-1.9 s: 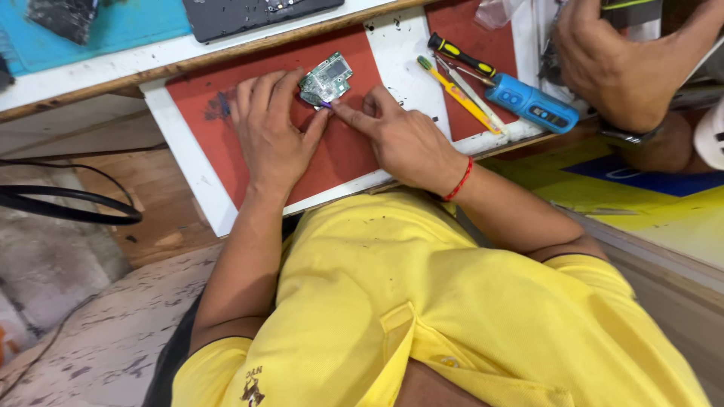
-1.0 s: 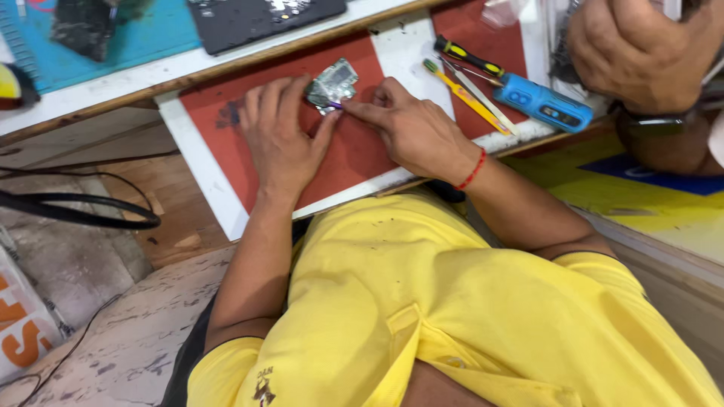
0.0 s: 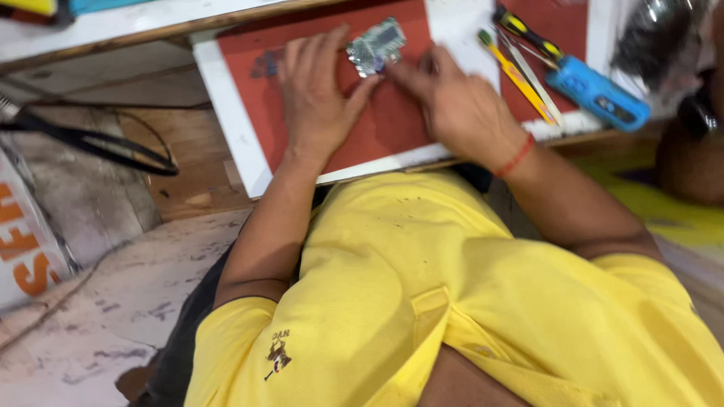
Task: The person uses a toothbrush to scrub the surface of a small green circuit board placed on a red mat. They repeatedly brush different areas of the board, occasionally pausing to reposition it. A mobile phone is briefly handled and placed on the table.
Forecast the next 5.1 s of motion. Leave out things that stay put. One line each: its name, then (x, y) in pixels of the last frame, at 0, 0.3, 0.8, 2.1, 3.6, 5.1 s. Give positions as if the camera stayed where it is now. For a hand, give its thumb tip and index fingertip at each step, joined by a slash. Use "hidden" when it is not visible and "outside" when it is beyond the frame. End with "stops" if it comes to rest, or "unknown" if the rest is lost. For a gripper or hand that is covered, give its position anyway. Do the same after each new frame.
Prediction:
small green circuit board: (377, 46) (373, 34) (373, 46) (364, 40) (363, 48) (358, 48)
purple toothbrush: (381, 67) (376, 63) (385, 62) (379, 50) (398, 73) (398, 54)
left hand: (378, 75)/(343, 26) (374, 74)/(341, 22) (372, 76)/(338, 26) (367, 71)/(333, 18) (355, 81)/(329, 44) (348, 79)/(331, 30)
right hand: (426, 94)/(388, 57) (422, 93)/(388, 62) (426, 87)/(387, 56) (426, 91)/(391, 55) (439, 105)/(402, 69) (441, 95)/(411, 69)

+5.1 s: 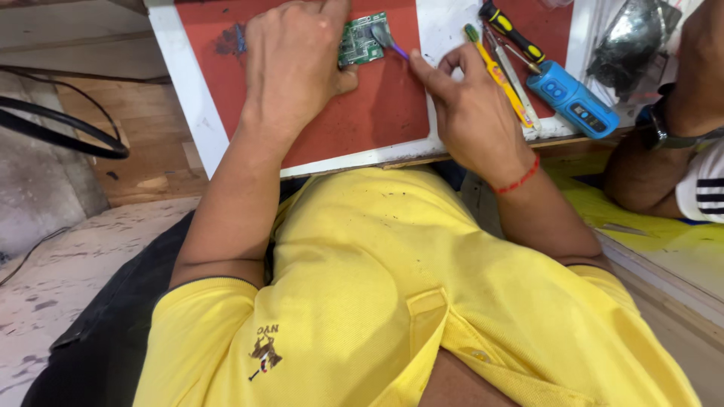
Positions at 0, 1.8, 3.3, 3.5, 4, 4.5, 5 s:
small green circuit board: (362, 40) (347, 49) hidden (371, 37) (375, 22) (376, 27) (373, 33)
purple toothbrush: (402, 52) (366, 52) (367, 50) (374, 54) (372, 50) (385, 43) (389, 42)
left hand: (346, 71)/(338, 16) (337, 76)/(313, 38) unknown
right hand: (438, 99)/(413, 69) (405, 82)/(380, 53) (411, 84)/(387, 52) (416, 93)/(397, 54) (421, 87)/(391, 45) (423, 82)/(397, 49) (420, 80)/(401, 49)

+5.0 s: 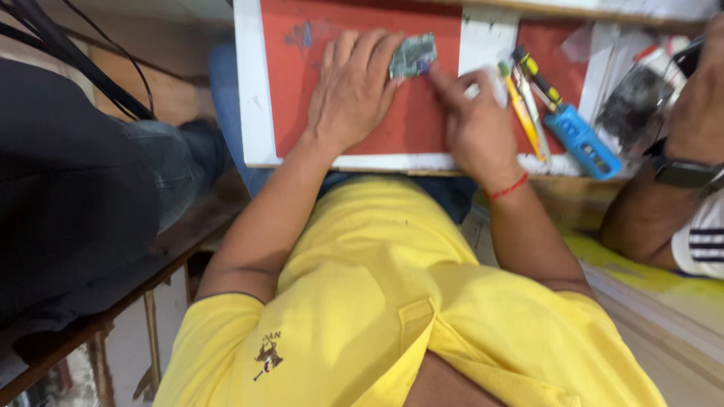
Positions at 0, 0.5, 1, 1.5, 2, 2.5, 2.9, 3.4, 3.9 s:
purple toothbrush: (425, 66) (438, 43) (418, 69) (413, 80) (408, 80) (427, 89) (447, 59) (430, 62) (425, 63)
left hand: (398, 84)/(396, 39) (404, 83)/(402, 28) (404, 88)/(394, 25) (405, 88)/(391, 23) (410, 81)/(399, 25) (415, 85)/(403, 28) (410, 87)/(403, 42) (405, 84)/(394, 35) (405, 79)/(394, 29)
right hand: (449, 101)/(435, 73) (457, 96)/(443, 58) (455, 105)/(435, 67) (447, 113)/(429, 79) (449, 110)/(427, 74) (453, 115)/(433, 80) (465, 113)/(448, 75) (453, 101)/(440, 66) (459, 100)/(437, 59)

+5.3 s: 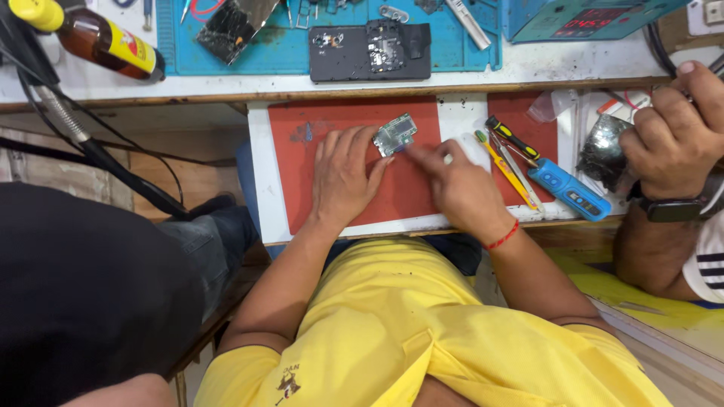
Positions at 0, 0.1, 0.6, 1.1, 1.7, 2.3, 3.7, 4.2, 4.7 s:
purple toothbrush: (403, 147) (412, 127) (411, 131) (407, 140) (397, 151) (402, 133) (405, 128) (395, 159) (384, 135)

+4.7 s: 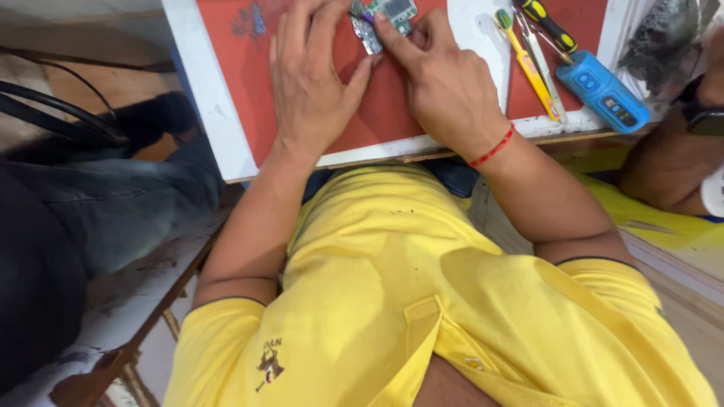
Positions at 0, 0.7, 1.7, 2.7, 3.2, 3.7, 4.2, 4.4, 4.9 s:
purple toothbrush: (369, 18) (414, 14) (411, 30) (418, 5) (411, 7) (411, 8) (413, 24) outside outside
left hand: (377, 59)/(350, 2) (382, 55)/(350, 12) (386, 64)/(351, 25) (390, 60)/(365, 16) (388, 56)/(361, 12) (380, 63)/(362, 21) (378, 67)/(358, 14) (381, 62)/(361, 7) (383, 61)/(365, 8)
right hand: (424, 73)/(391, 31) (445, 81)/(414, 31) (446, 72)/(422, 32) (449, 69)/(425, 27) (445, 63)/(414, 23) (439, 68)/(416, 27) (450, 76)/(417, 27) (445, 66)/(413, 18) (448, 64)/(416, 18)

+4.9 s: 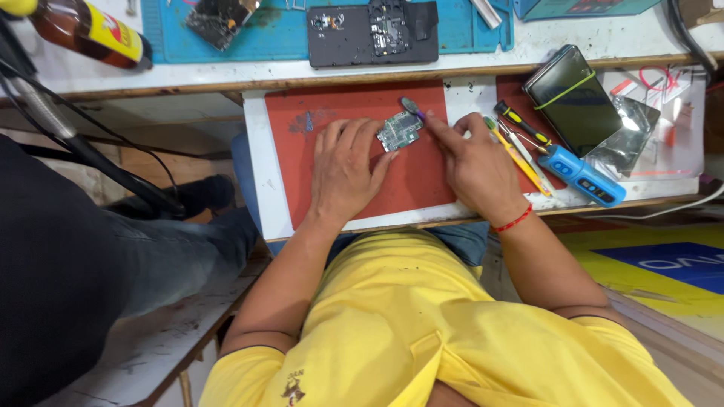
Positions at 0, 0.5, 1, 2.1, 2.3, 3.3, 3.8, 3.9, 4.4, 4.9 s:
small green circuit board: (399, 131) (398, 131) (397, 131) (400, 135) (395, 131) (389, 127) (389, 127) (387, 111) (392, 119) (391, 120)
purple toothbrush: (420, 114) (421, 117) (418, 117) (402, 149) (400, 132) (385, 148) (389, 122) (388, 117) (405, 112) (407, 108)
left hand: (391, 159)/(379, 126) (391, 157)/(378, 124) (390, 158)/(377, 126) (391, 154)/(378, 121) (389, 158)/(375, 123) (289, 163)/(252, 150) (364, 150)/(334, 115) (384, 148)/(360, 108) (383, 145)/(367, 112) (382, 148)/(364, 116)
right hand: (439, 162)/(414, 133) (438, 161)/(418, 132) (439, 161)/(416, 132) (438, 158)/(410, 129) (436, 163)/(410, 135) (406, 163)/(391, 143) (414, 147)/(396, 124) (415, 149)/(399, 125) (428, 149)/(407, 124) (425, 142)/(407, 117)

